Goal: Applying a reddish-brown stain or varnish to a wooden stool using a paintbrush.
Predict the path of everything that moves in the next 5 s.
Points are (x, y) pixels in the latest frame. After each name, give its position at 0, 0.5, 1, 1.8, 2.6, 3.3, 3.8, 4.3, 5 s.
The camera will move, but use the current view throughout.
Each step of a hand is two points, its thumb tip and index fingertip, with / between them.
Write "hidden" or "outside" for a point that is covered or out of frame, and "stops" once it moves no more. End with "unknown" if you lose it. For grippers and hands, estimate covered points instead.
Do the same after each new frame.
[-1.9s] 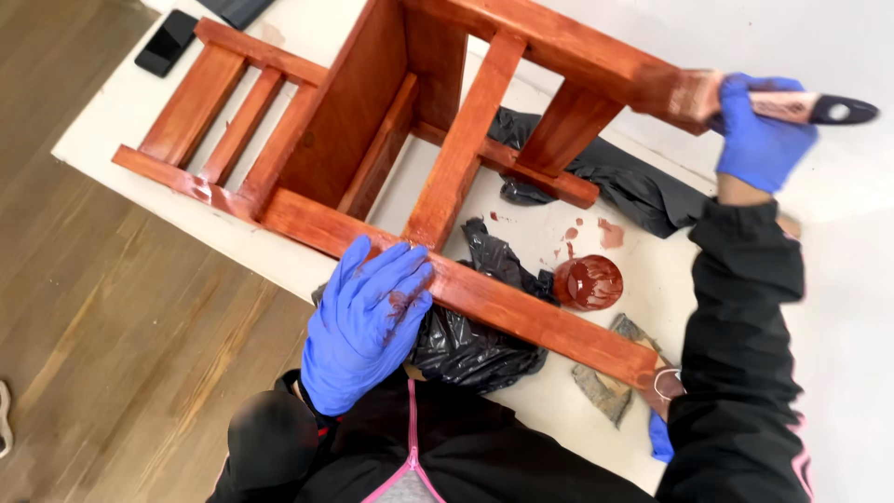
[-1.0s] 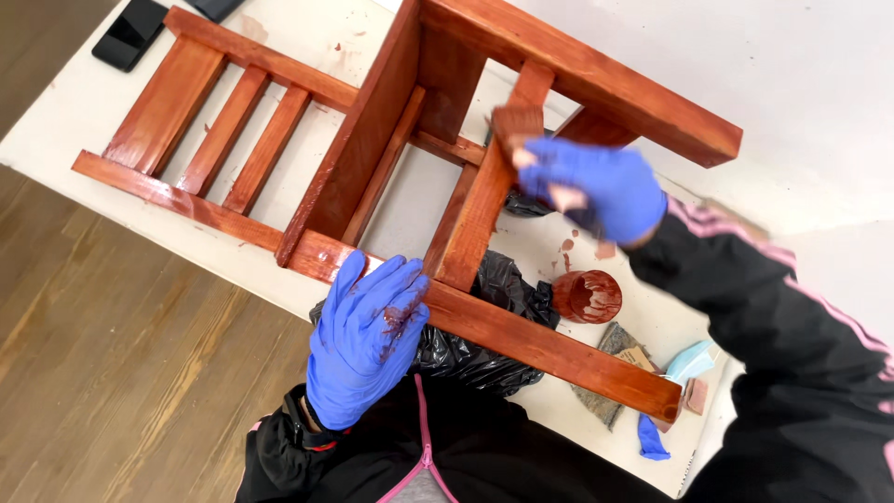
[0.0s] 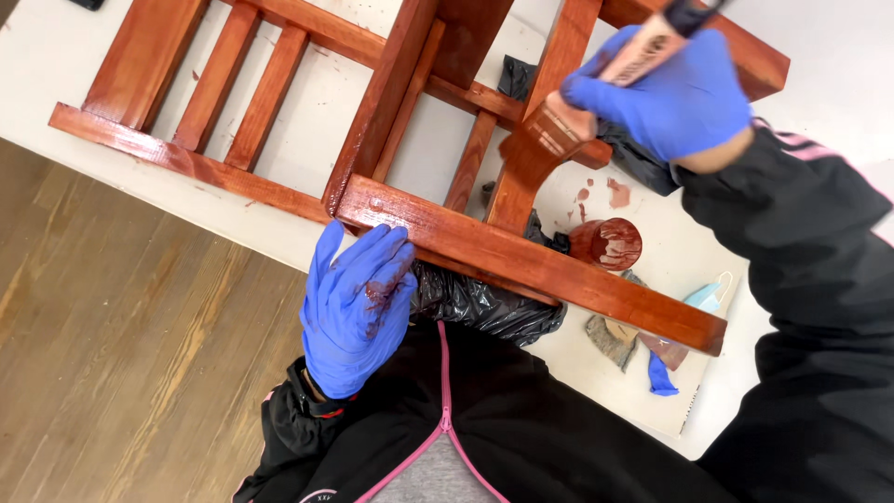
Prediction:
wooden-handled paintbrush with black tip: (612, 81) (628, 227) (758, 321) (470, 220) (675, 320) (543, 204) (597, 262) (621, 280) (653, 305)
left hand: (407, 269)/(413, 253) (412, 267)/(419, 253) (388, 278)/(395, 270) (337, 302)/(342, 293) (346, 309)/(355, 300) (304, 315)/(308, 309) (353, 303)/(361, 293) (386, 301)/(400, 292) (395, 296)/(408, 282)
right hand: (567, 82)/(581, 88) (580, 219)/(582, 221) (782, 302)/(785, 304) (458, 183)/(456, 201) (709, 304)/(697, 307) (524, 166)/(524, 185) (591, 229)/(593, 242) unknown

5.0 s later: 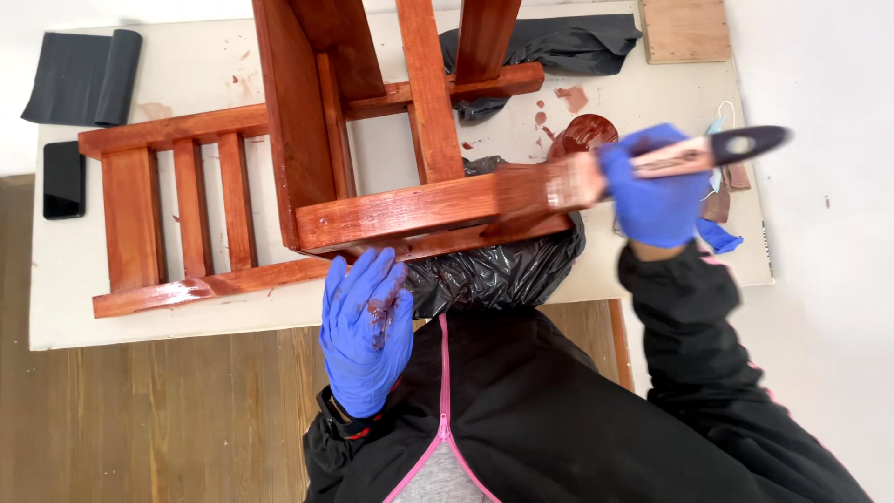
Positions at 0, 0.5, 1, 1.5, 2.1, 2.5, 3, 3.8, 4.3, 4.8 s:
wooden-handled paintbrush with black tip: (636, 168) (843, 173) (611, 133) (415, 140) (412, 149) (404, 162) (691, 153) (516, 187) (695, 159) (707, 133)
left hand: (403, 291)/(403, 271) (491, 278)/(450, 224) (437, 298)/(419, 267) (352, 338)/(333, 319) (351, 335)/(337, 313) (360, 325)/(350, 303) (414, 284)/(412, 258) (412, 262)/(407, 232) (416, 253)/(415, 228) (414, 255)/(418, 233)
right hand: (615, 145)/(620, 148) (844, 147)/(862, 157) (573, 109)/(590, 108) (392, 124)/(398, 138) (381, 134)/(389, 146) (393, 144)/(401, 155) (671, 131)/(683, 140) (495, 162)/(505, 174) (671, 134)/(680, 145) (686, 109)/(689, 118)

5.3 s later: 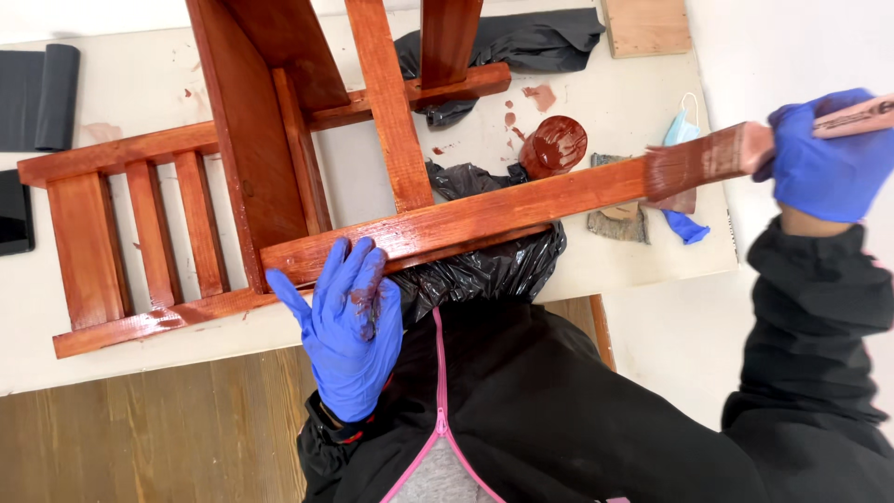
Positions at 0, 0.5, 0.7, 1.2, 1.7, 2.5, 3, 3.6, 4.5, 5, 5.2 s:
wooden-handled paintbrush with black tip: (796, 137) (804, 142) (833, 157) (731, 267) (518, 284) (529, 319) (413, 202) (485, 186) (708, 176) (728, 162) (781, 153)
left hand: (383, 281)/(385, 257) (363, 297)/(365, 276) (361, 302)/(360, 281) (388, 340)/(371, 324) (339, 349)/(320, 323) (291, 338)/(270, 309) (315, 329)/(295, 289) (334, 294)/(303, 249) (358, 280)/(345, 257) (403, 277)/(399, 255) (411, 276)/(409, 256)
right hand: (794, 107)/(790, 120) (806, 114)/(800, 119) (854, 140)/(846, 141) (738, 253)/(735, 260) (515, 264)/(515, 271) (496, 274)/(492, 281) (392, 181)/(400, 191) (474, 175)/(475, 176) (701, 152)/(717, 161) (712, 142)/(727, 152) (771, 134)/(786, 145)

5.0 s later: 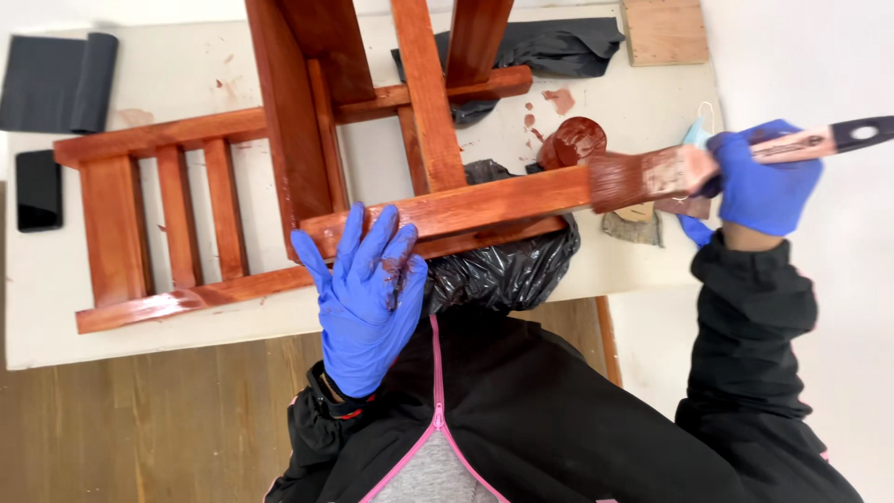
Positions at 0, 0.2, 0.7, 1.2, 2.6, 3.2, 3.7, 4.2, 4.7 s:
wooden-handled paintbrush with black tip: (740, 158) (794, 151) (829, 157) (705, 273) (441, 311) (658, 292) (673, 290) (704, 266) (695, 261)
left hand: (414, 257)/(412, 231) (422, 256)/(422, 232) (446, 274)/(454, 254) (443, 276)/(450, 254) (297, 284)/(308, 260) (344, 269)/(349, 244) (415, 270)/(425, 246) (441, 271)/(451, 249) (452, 265)/(464, 246)
right hand: (724, 138)/(740, 148) (783, 132)/(798, 143) (836, 138)/(852, 147) (705, 265)/(707, 263) (433, 319)/(437, 329) (671, 292)/(652, 302) (668, 283)/(665, 290) (688, 264)/(696, 263) (676, 264)/(686, 260)

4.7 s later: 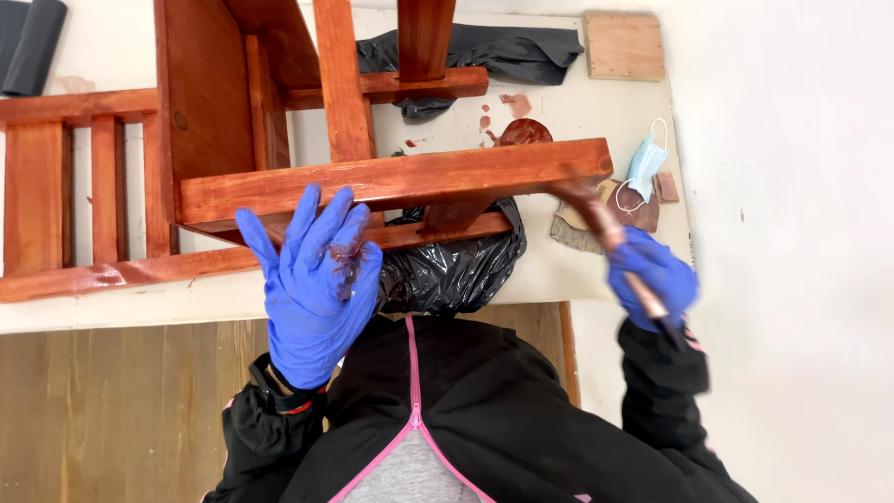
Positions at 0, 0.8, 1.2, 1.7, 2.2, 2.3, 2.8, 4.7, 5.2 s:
wooden-handled paintbrush with black tip: (624, 258) (452, 43) outside outside outside outside outside outside hidden
left hand: (363, 237)/(367, 213) (273, 226)/(255, 197) (212, 218)/(181, 183) (186, 198)/(158, 161) (187, 187)/(157, 149) (177, 189)/(142, 150) (175, 194)/(142, 159) (218, 201)/(178, 162) (187, 208)/(150, 173)
right hand: (607, 261)/(614, 256) (420, 36)/(431, 41) (439, 6)/(458, 6) outside outside outside outside outside unknown

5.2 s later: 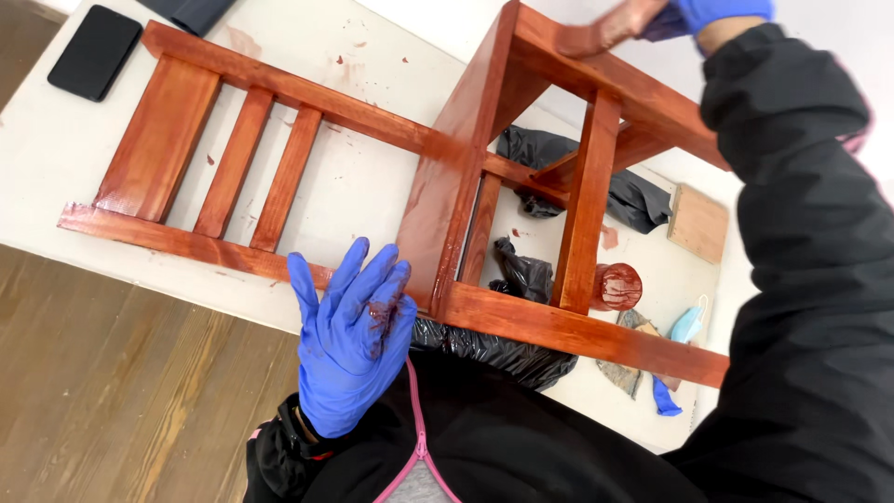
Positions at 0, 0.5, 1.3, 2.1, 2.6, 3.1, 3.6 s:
wooden-handled paintbrush with black tip: hidden hidden (635, 98) (679, 31) (822, 143) (760, 88) (862, 244)
left hand: (407, 297)/(411, 271) (401, 296)/(405, 270) (409, 296)/(410, 271) (415, 297)/(415, 274) (415, 299)/(419, 278) (441, 310)/(454, 289) (480, 328)/(499, 314)

